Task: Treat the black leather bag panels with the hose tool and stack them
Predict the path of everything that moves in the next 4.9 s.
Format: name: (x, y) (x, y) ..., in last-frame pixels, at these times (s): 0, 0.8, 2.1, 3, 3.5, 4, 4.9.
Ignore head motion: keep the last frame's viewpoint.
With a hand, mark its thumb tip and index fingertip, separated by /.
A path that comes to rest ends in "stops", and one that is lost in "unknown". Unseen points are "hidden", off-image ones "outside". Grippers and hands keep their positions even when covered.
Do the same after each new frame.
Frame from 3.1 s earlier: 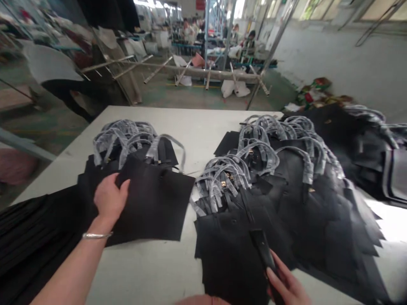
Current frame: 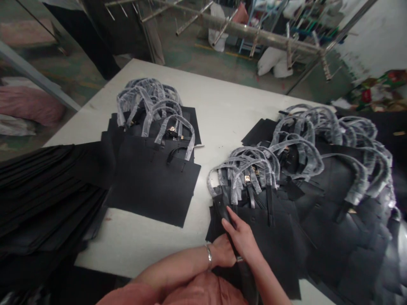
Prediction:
black hose tool with flat nozzle: (226, 219) (272, 246) (276, 276) (272, 260) (266, 245) (246, 221) (290, 283)
black leather bag panel with wrapped handle: (254, 246) (254, 246) (254, 261) (251, 254) (253, 254) (255, 246) (245, 249)
left hand: (244, 256)/(251, 252) (256, 189)/(255, 192) (248, 238)/(247, 239) (247, 245)/(249, 229) (242, 243)/(247, 234) (240, 246)/(242, 243) (229, 214)/(231, 211)
right hand: (227, 222)/(229, 208) (272, 259)/(270, 242) (271, 276)/(267, 248) (273, 268)/(271, 245) (264, 252)/(264, 233) (247, 224)/(249, 211) (291, 290)/(294, 275)

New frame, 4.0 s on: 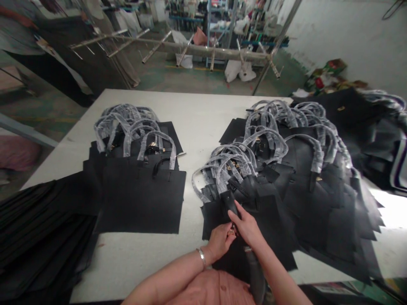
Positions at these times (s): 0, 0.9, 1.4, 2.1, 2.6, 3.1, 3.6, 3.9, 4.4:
black hose tool with flat nozzle: (232, 210) (279, 254) (321, 297) (287, 256) (274, 250) (260, 233) (253, 219) (250, 222) (238, 207)
black leather bag panel with wrapped handle: (249, 233) (241, 238) (221, 223) (233, 234) stops
left hand: (234, 236)/(235, 233) (219, 209)/(220, 205) (247, 200)/(239, 178) (237, 243)/(246, 236) (242, 247)/(247, 236) stops
right hand: (232, 212)/(234, 201) (279, 259)/(283, 247) (319, 297)/(324, 290) (290, 265)/(289, 251) (274, 251)/(270, 238) (260, 235)/(258, 224) (252, 220)/(253, 211) (251, 224)/(250, 213) (238, 211)/(240, 200)

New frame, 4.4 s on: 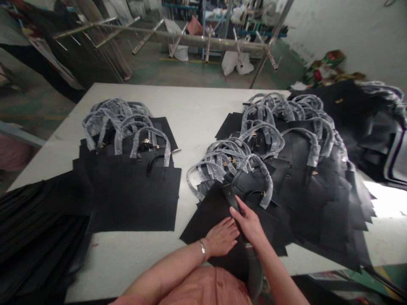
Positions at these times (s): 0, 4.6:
black hose tool with flat nozzle: (233, 203) (219, 231)
black leather bag panel with wrapped handle: (228, 230) (176, 205)
left hand: (238, 243)/(240, 231) (154, 233)/(157, 226)
right hand: (232, 208)/(234, 196) (218, 240)/(223, 222)

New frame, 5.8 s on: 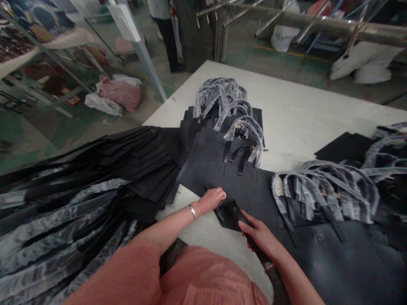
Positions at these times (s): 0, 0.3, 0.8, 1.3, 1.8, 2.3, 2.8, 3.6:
black hose tool with flat nozzle: (242, 221) (237, 215) (236, 205) (236, 213) (245, 215) (240, 221) (259, 233) (241, 223)
left hand: (223, 198)/(224, 200) (217, 205)/(226, 197) (213, 200)/(223, 189) (214, 200)/(223, 192) (217, 200)/(224, 194) stops
right hand: (239, 221)/(239, 211) (236, 216)/(235, 207) (235, 207)/(239, 198) (235, 217)/(235, 207) (241, 217)/(242, 207) (237, 218)/(237, 209) (259, 239)/(262, 225) (240, 222)/(237, 213)

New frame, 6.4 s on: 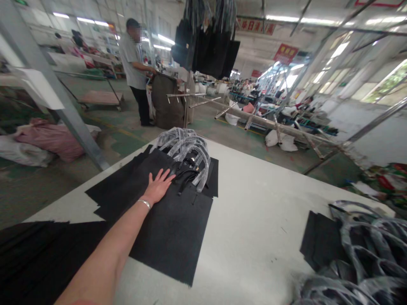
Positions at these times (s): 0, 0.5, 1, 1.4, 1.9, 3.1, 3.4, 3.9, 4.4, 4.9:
black leather bag panel with wrapped handle: (135, 182) (158, 158) (157, 168) stops
black leather bag panel with wrapped handle: (172, 230) (161, 205) (165, 205) stops
stack of black bag panels with wrapped handles: (162, 165) (174, 148) (176, 153) stops
left hand: (169, 182)/(174, 175) (174, 179)/(169, 178) outside unknown

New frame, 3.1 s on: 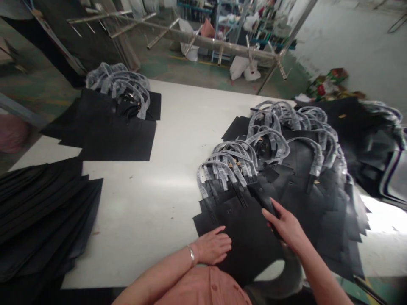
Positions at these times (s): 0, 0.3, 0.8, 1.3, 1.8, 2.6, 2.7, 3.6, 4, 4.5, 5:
black hose tool with flat nozzle: (265, 202) (242, 226) (235, 235) (210, 235) (224, 226) (215, 242) (214, 241) (202, 228) (245, 236) (300, 290) (306, 294)
black leather bag panel with wrapped handle: (242, 230) (242, 230) (242, 230) (242, 230) (242, 230) (242, 230) (242, 230) (242, 230) (242, 230) (238, 230) (228, 230)
left hand: (227, 256)/(228, 252) (226, 258)/(227, 257) (226, 258)/(227, 260) (224, 256)/(222, 258) (211, 242)/(217, 240) (197, 207)/(195, 210) (186, 197)/(190, 201) (202, 251)/(208, 249) (197, 245)/(208, 242) (249, 252)/(257, 242) (233, 242)/(239, 238)
right hand: (262, 209)/(266, 199) (239, 233)/(242, 221) (236, 247)/(237, 229) (213, 245)/(211, 225) (222, 236)/(225, 217) (217, 253)/(216, 233) (217, 254)/(216, 232) (201, 240)/(201, 221) (245, 248)/(247, 227) (301, 298)/(302, 285) outside/(306, 287)

